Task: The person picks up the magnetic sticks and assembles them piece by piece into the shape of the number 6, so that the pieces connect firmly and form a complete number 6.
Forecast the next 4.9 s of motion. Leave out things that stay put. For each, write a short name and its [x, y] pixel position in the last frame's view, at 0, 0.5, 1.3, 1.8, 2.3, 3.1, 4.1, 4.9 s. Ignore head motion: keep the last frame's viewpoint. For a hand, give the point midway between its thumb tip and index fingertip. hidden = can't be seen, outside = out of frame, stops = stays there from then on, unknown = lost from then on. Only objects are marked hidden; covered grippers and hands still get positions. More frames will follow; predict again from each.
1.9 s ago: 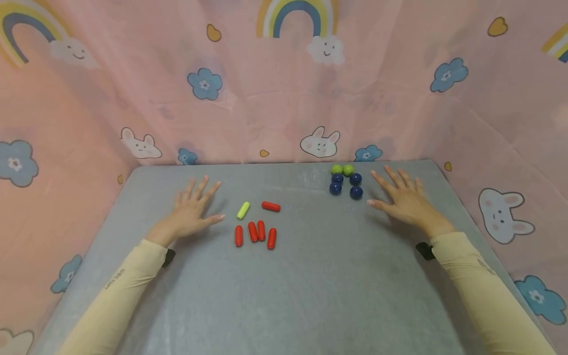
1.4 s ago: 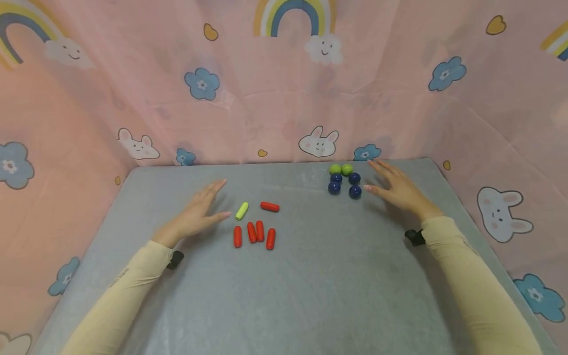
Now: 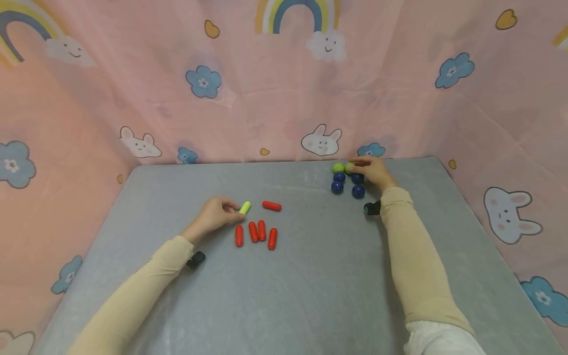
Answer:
lime green magnetic stick: [245, 209] [246, 207] [245, 200] [254, 195] [267, 197] [289, 207] [311, 223] [316, 232]
lime green magnetic ball: [350, 168] [350, 167] [351, 159] [352, 163] [348, 181] [347, 205] [335, 223] [334, 232]
left hand: [251, 213] [249, 213] [249, 206] [258, 199] [271, 201] [292, 209] [314, 224] [319, 233]
right hand: [356, 164] [356, 163] [358, 155] [358, 160] [355, 177] [353, 201] [342, 219] [340, 228]

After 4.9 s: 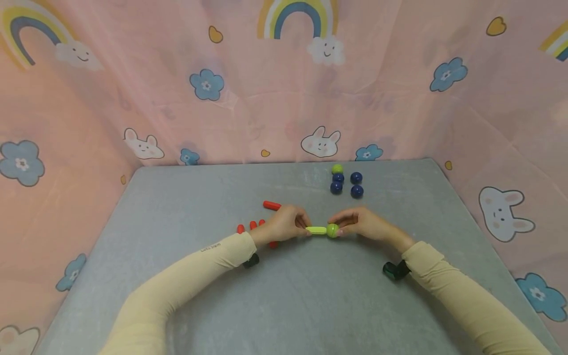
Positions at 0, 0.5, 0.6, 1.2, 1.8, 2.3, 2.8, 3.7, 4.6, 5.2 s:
lime green magnetic ball: [337, 170] [337, 170] [337, 170] [337, 170] [337, 170] [337, 170] [337, 170] [338, 170] [329, 169] [313, 168]
left hand: [318, 231] [318, 234] [317, 234] [318, 234] [318, 232] [323, 191] [337, 167] [345, 164] [340, 169] [323, 167]

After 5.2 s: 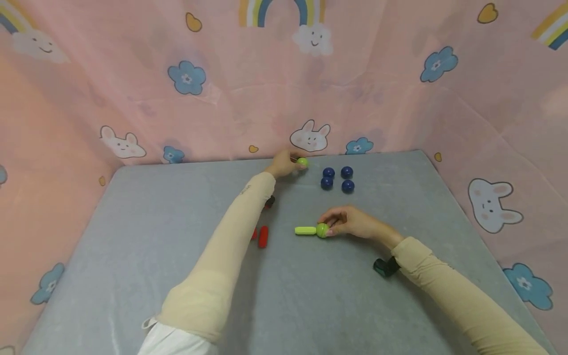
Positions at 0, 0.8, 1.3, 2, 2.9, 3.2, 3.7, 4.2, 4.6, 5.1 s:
lime green magnetic ball: [303, 164] [272, 164] [269, 190] [277, 223] [287, 229] stops
left hand: [313, 163] [283, 164] [280, 190] [287, 222] [296, 229] [298, 229] [297, 230] [297, 230] [295, 226] [273, 197]

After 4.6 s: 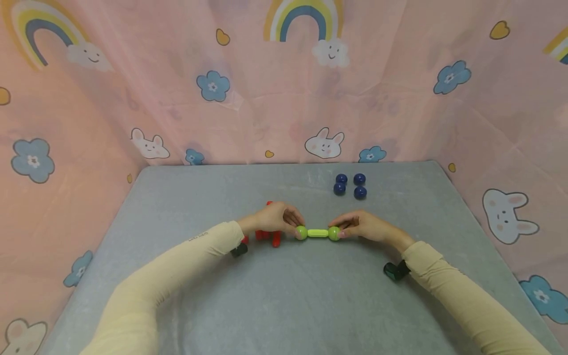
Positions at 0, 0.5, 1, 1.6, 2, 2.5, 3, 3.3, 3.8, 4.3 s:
red magnetic stick: [272, 203] [272, 203] [272, 203] [276, 206] [276, 206] [275, 205] [275, 204] [277, 206] [283, 222] [292, 242]
left hand: [309, 228] [288, 199] [286, 202] [287, 206] [286, 207] [287, 207] [286, 206] [287, 209] [292, 224] [300, 242]

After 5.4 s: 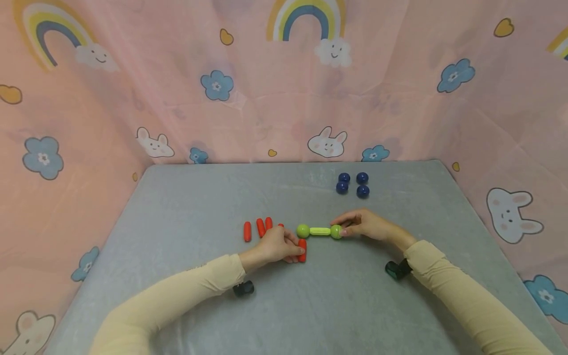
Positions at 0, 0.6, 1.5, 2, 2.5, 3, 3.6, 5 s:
right hand: [343, 228] [343, 228] [343, 228] [342, 228] [343, 228] [342, 228] [342, 227] [371, 185]

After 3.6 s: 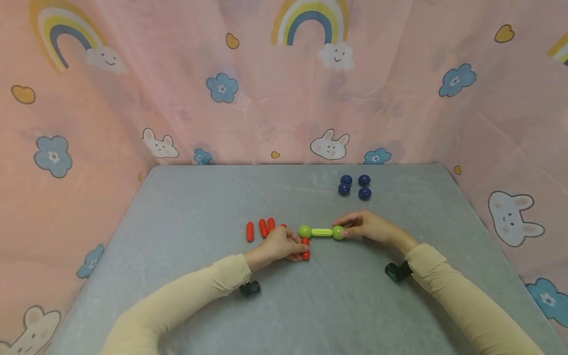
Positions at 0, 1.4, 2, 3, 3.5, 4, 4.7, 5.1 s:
dark blue magnetic ball: [365, 194] [364, 193] [364, 194] [363, 209] [340, 234] [318, 261] [309, 267] [308, 267]
right hand: [344, 228] [373, 187] [371, 189] [371, 206] [348, 231] [326, 257] [318, 263] [318, 262]

